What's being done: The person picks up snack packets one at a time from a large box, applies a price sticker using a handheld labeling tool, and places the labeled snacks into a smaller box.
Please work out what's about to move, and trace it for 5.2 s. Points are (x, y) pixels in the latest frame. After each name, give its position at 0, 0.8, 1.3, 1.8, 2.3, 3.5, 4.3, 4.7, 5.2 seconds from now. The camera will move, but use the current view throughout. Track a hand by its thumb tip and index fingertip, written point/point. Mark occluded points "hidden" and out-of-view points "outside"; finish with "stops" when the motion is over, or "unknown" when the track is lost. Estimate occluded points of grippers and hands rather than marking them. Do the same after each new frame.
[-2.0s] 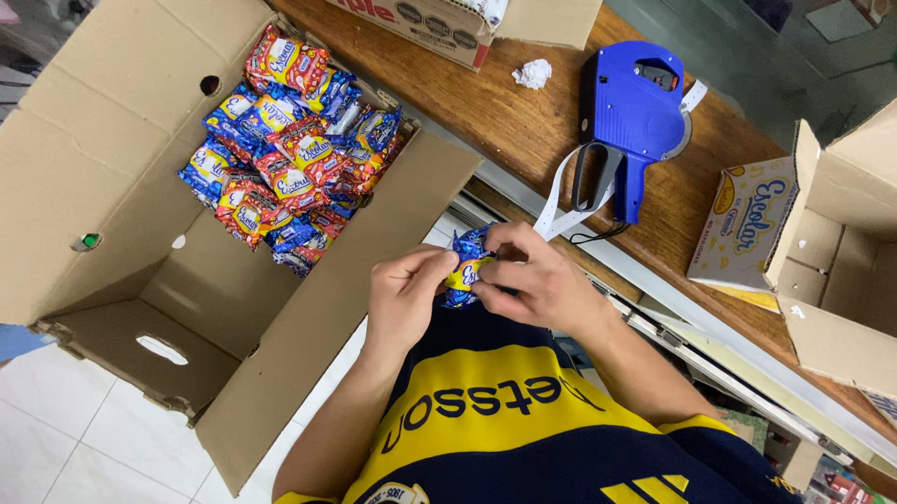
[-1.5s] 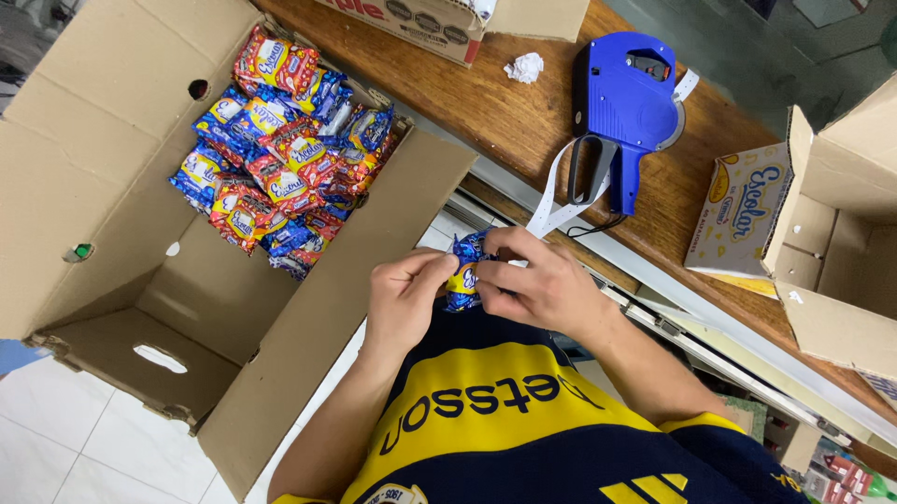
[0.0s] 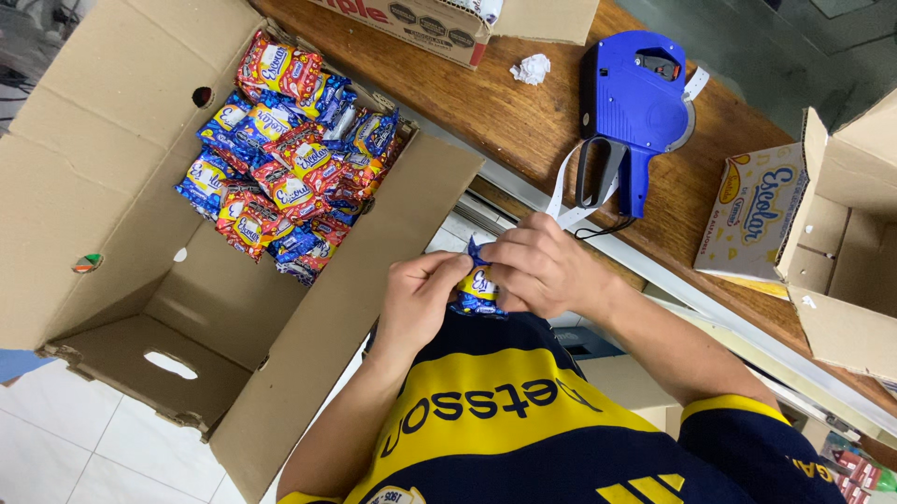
blue price label gun: (638, 105) (638, 105) (638, 105) (638, 105) (638, 105) (682, 185) (682, 290) (654, 280) (655, 275)
blue snack packet: (479, 283) (489, 277) (468, 263) (459, 277) (451, 271) (512, 229) (566, 203) (587, 206) (590, 206)
left hand: (467, 260)/(477, 271) (471, 257)/(479, 263) (448, 246)/(452, 246) (434, 261)/(444, 263) (424, 260)/(435, 262) (512, 227)/(491, 209) (559, 196)/(546, 185) (578, 199)/(569, 188) (578, 208)/(576, 198)
right hand: (502, 279)/(493, 275) (504, 283)/(494, 275) (533, 257)/(529, 253) (551, 59)/(555, 68) (553, 63)/(537, 69) (656, 288)/(626, 254) (649, 351)/(645, 327) (628, 332)/(634, 318) (649, 333)/(659, 282)

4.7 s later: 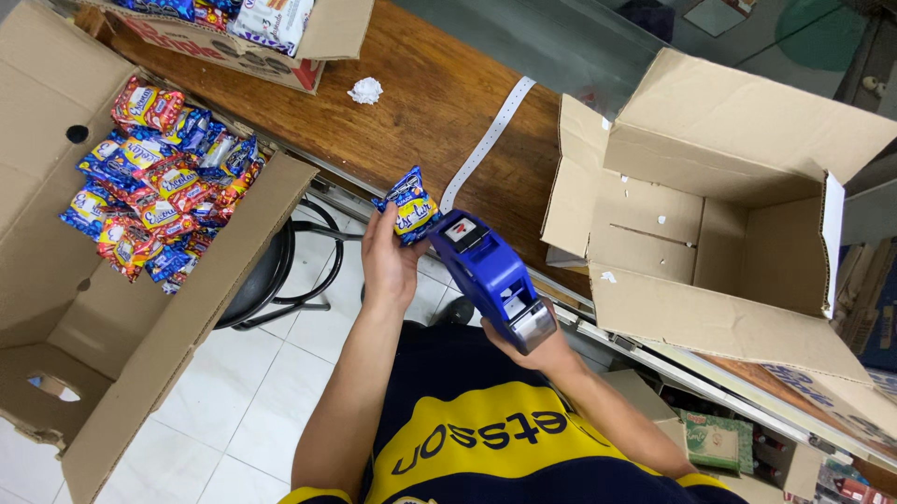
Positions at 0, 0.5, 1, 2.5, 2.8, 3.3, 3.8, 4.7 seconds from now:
blue price label gun: (491, 277) (473, 268) (489, 231) (456, 119) stops
blue snack packet: (411, 209) (414, 208) (382, 177) (592, 236) (698, 184) (609, 184) (592, 171) hidden
small cardboard box: (708, 228) (708, 228) (708, 228) (708, 228) (708, 228) (655, 238) (640, 232) (701, 229)
left hand: (393, 201)/(397, 194) (398, 210)/(405, 203) (389, 178)/(372, 166) (569, 255)/(589, 138) (677, 269)/(654, 217) (701, 311)/(598, 255) (699, 298)/(600, 250) (363, 306)/(354, 287)
right hand: (476, 332)/(482, 318) (477, 327)/(481, 275) (459, 296)/(473, 260) (600, 281)/(650, 181) (697, 182)/(713, 148) (611, 195)/(622, 139) (589, 179)/(589, 175) (527, 272)/(530, 275)

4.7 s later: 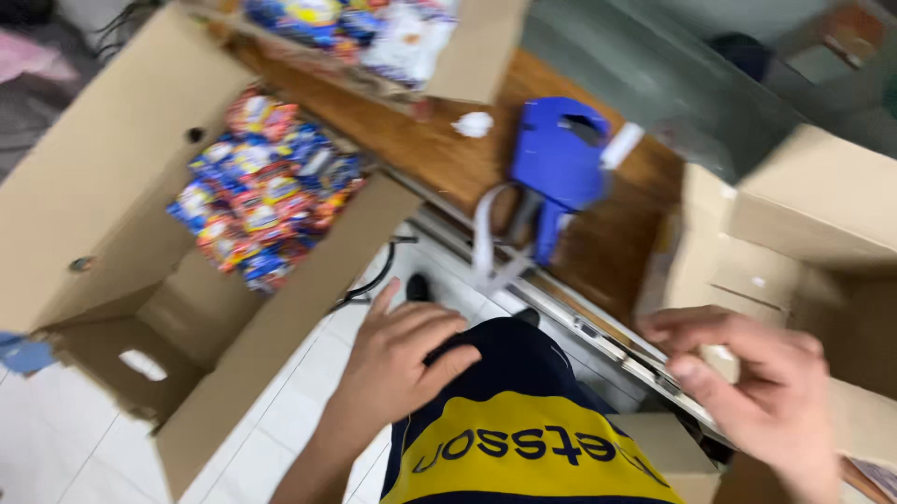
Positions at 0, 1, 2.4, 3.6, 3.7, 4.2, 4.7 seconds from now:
red snack packet: hidden (185, 180) (118, 232) (100, 244) (113, 246) (165, 258) (185, 264)
left hand: (478, 355)/(465, 331) (248, 200)/(245, 194) (228, 237)/(239, 255) (221, 249)/(232, 265) (226, 253)/(238, 270) (248, 263)/(255, 272) (268, 271)/(275, 258)
right hand: (667, 360)/(664, 359) (260, 205)/(266, 174) (224, 242)/(229, 237) (218, 252)/(218, 247) (229, 250)/(233, 250) (271, 245)/(279, 254) (283, 246)/(287, 260)

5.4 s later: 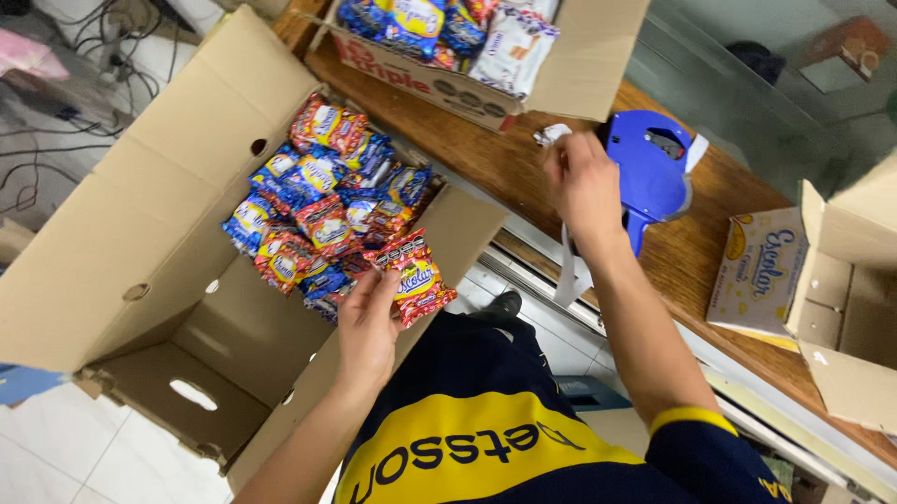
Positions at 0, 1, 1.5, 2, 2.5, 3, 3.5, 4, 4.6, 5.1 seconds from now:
blue price label gun: (648, 168) (648, 168) (635, 169) (625, 178) (626, 293) (669, 372) (645, 400) (635, 393) (648, 329) (626, 185)
red snack packet: (412, 279) (467, 247) (481, 243) (483, 249) (517, 257) (604, 324) (624, 344) (631, 348) (579, 335) (558, 279)
left hand: (398, 272)/(398, 266) (454, 236)/(457, 233) (467, 233)/(472, 229) (494, 243)/(480, 228) (525, 243)/(539, 224) (615, 313)/(614, 282) (614, 328)/(616, 308) (623, 354)/(625, 317) (598, 338)/(564, 300) (564, 277)/(543, 243)
right hand: (555, 152)/(559, 153) (561, 150)/(557, 140) (619, 223)/(631, 234) (618, 240)/(622, 236) (593, 362)/(601, 331) (632, 420)/(641, 399) (635, 432)/(642, 409) (639, 460)/(647, 434) (641, 392)/(653, 347) (621, 226)/(629, 220)

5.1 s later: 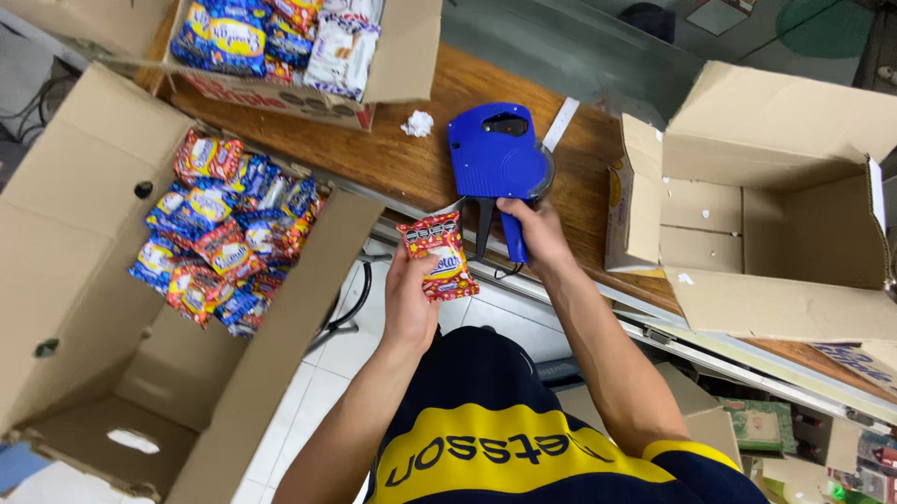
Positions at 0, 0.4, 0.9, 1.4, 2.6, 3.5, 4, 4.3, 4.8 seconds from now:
blue price label gun: (498, 158) (489, 121) (482, 115) stops
red snack packet: (439, 258) (442, 236) (541, 274) (788, 210) (662, 236) stops
small cardboard box: (757, 217) (757, 217) (757, 217) (732, 218) (720, 224) stops
left hand: (438, 254)/(422, 227) (442, 232)/(422, 198) (533, 284)/(518, 215) (739, 311)/(721, 270) (676, 284)/(677, 283) (683, 292)/(673, 289) (707, 261)/(696, 257) (652, 214)/(652, 214) (412, 120)/(403, 136)
right hand: (487, 196)/(505, 190) (491, 174)/(544, 146) (584, 258)/(566, 210) (773, 224)/(782, 184) (672, 241)/(655, 201) (672, 234)/(658, 192) (674, 227)/(660, 194) (678, 225)/(666, 199) (675, 220)/(666, 191)

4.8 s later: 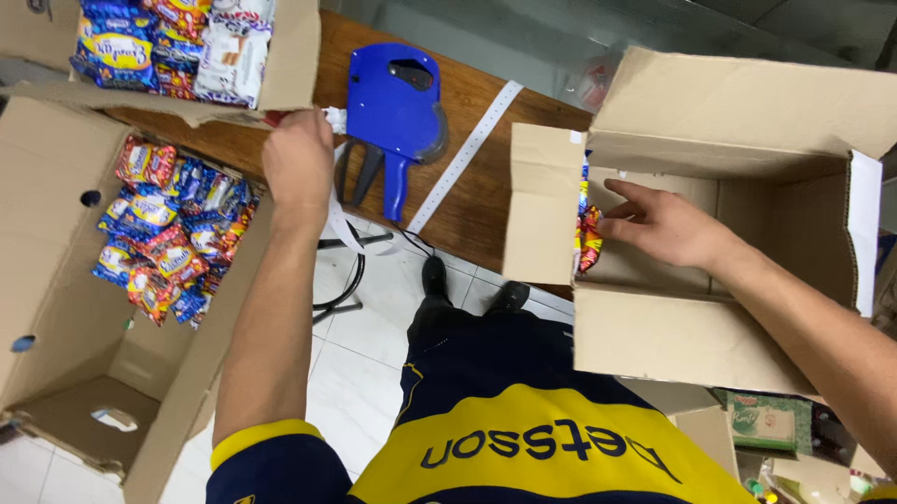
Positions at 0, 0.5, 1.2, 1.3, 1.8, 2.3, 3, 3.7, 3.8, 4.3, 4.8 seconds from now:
red snack packet: (172, 258) (172, 258) (172, 258) (172, 258) (172, 258) (172, 258) (172, 258) (172, 258) (172, 258) (171, 256) (145, 297)
left hand: (320, 115)/(316, 133) (324, 147)/(331, 144) (361, 175)/(359, 188) (378, 192)/(380, 200) (445, 217)/(456, 232) (472, 247)/(477, 238) (462, 306)/(460, 296) (152, 360)/(172, 346) (127, 326)/(153, 318) (160, 263)/(151, 278) (137, 312)/(146, 300)
right hand: (603, 225)/(608, 186) (610, 220)/(620, 178) (605, 242)/(607, 223) (606, 243)/(600, 225) (632, 226)/(615, 211) (868, 234)/(849, 199) (621, 493)/(609, 473) (416, 193)/(426, 192) (407, 187)/(427, 186) (368, 190)/(371, 198) (108, 321)/(99, 313)

